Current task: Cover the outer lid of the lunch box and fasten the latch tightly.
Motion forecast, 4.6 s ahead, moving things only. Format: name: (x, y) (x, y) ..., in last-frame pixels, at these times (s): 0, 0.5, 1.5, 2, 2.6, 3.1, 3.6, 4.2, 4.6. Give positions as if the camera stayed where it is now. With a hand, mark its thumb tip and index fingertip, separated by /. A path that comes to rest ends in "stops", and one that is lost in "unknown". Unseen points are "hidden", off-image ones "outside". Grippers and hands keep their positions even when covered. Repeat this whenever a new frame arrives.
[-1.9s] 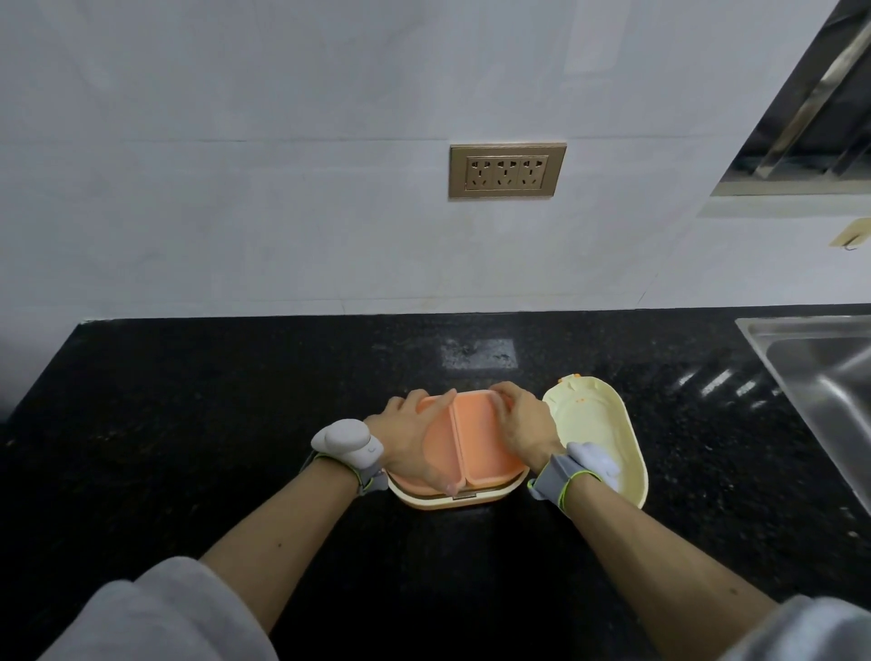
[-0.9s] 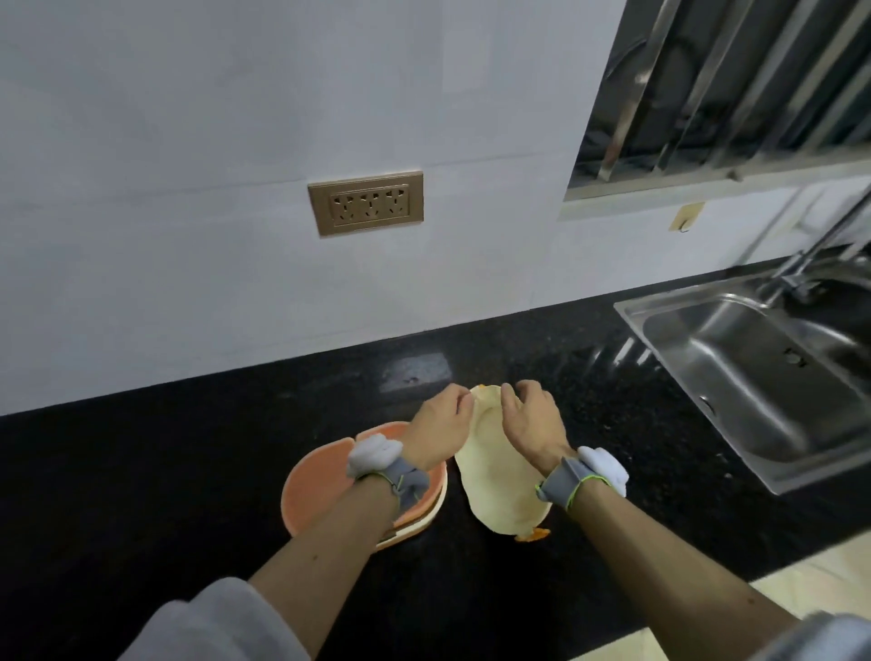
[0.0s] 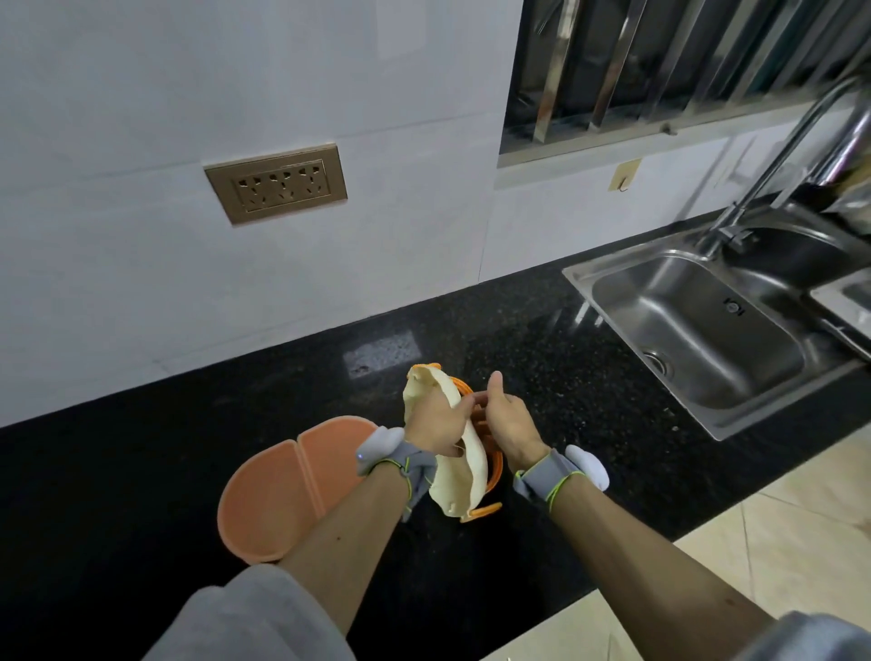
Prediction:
cream lid with orange handles: (452, 443) (438, 384) (317, 379) (276, 425) (280, 416) (286, 408) (274, 415) (281, 423) (302, 450)
left hand: (487, 388)/(463, 401) (439, 357)/(430, 346) (254, 356)/(273, 353) (213, 390)/(229, 401) (220, 391)/(231, 391) (198, 382)/(239, 394) (182, 387)/(221, 404) (191, 402)/(228, 419) (216, 418)/(221, 451)
right hand: (496, 372)/(463, 406) (470, 346)/(490, 357) (367, 356)/(370, 355) (292, 418)/(324, 353) (304, 351)/(314, 350) (347, 319)/(343, 354) (336, 344)/(355, 351) (318, 342)/(330, 374) (338, 383)/(359, 391)

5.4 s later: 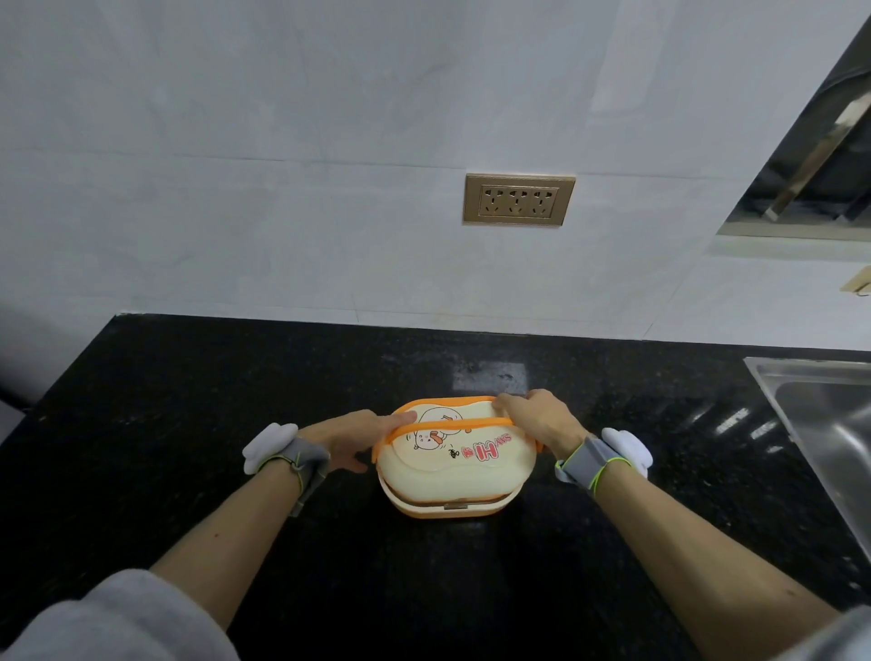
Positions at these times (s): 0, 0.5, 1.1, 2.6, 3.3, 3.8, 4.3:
left hand: (417, 413)/(399, 434) (420, 408)/(400, 416) (421, 408)/(401, 410) (452, 410)/(436, 380) (398, 395)/(387, 428) (400, 399)/(398, 427) (399, 399)/(398, 425)
right hand: (496, 395)/(512, 411) (499, 398)/(510, 410) (526, 406)/(523, 424) (465, 405)/(480, 387) (513, 392)/(517, 432) (516, 396)/(521, 436) (512, 391)/(515, 410)

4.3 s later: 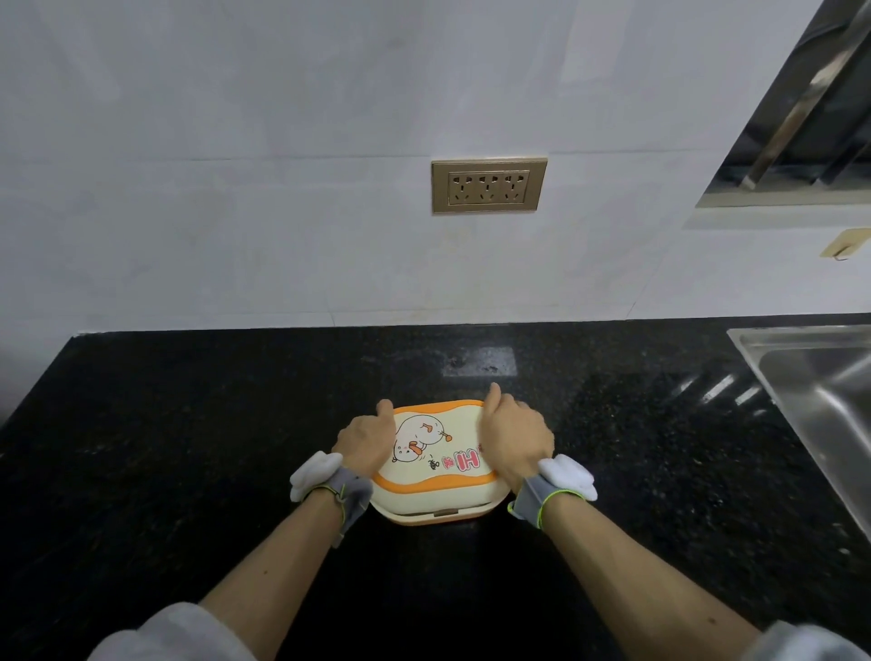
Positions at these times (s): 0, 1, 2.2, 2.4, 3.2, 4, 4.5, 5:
left hand: (379, 406)/(380, 432) (379, 403)/(385, 433) (369, 420)/(382, 440) (366, 398)/(375, 432) (379, 392)/(378, 435) (444, 500)/(445, 394) (446, 444)/(437, 398) (440, 450)/(427, 422)
right hand: (495, 388)/(500, 406) (480, 386)/(482, 420) (482, 388)/(484, 426) (480, 388)/(482, 428) (481, 387)/(482, 429) (450, 397)/(451, 401) (435, 389)/(443, 410) (418, 418)/(430, 423)

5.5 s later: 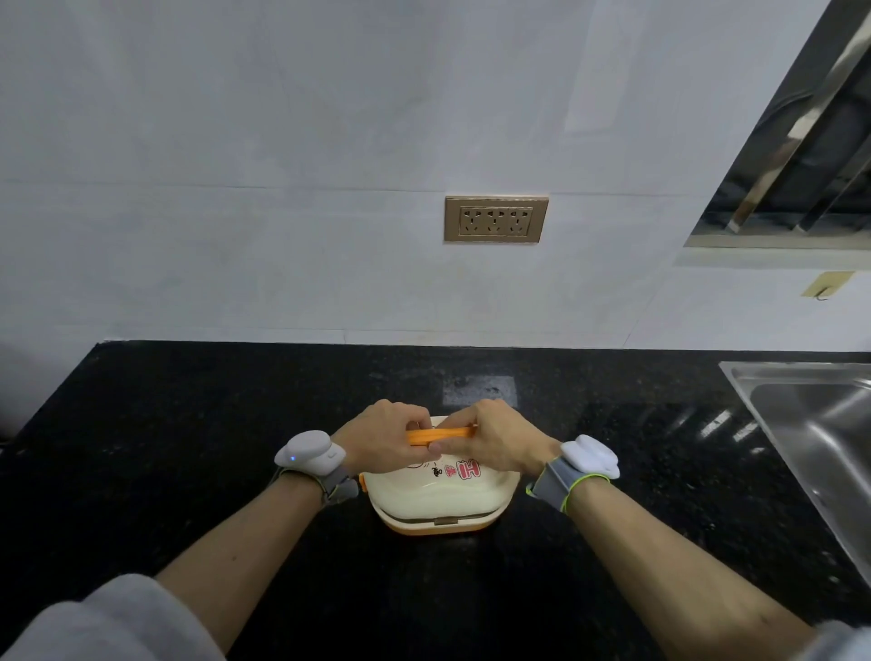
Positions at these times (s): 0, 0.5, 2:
cream lid with orange handles: (440, 467) (440, 459) (444, 403)
orange lunch box base with cream rim: (441, 526) (442, 521) (443, 453)
left hand: (444, 448)/(432, 440) (437, 433)/(426, 431) (432, 369)/(428, 359)
right hand: (430, 445)/(429, 439) (462, 427)/(457, 426) (470, 372)/(468, 367)

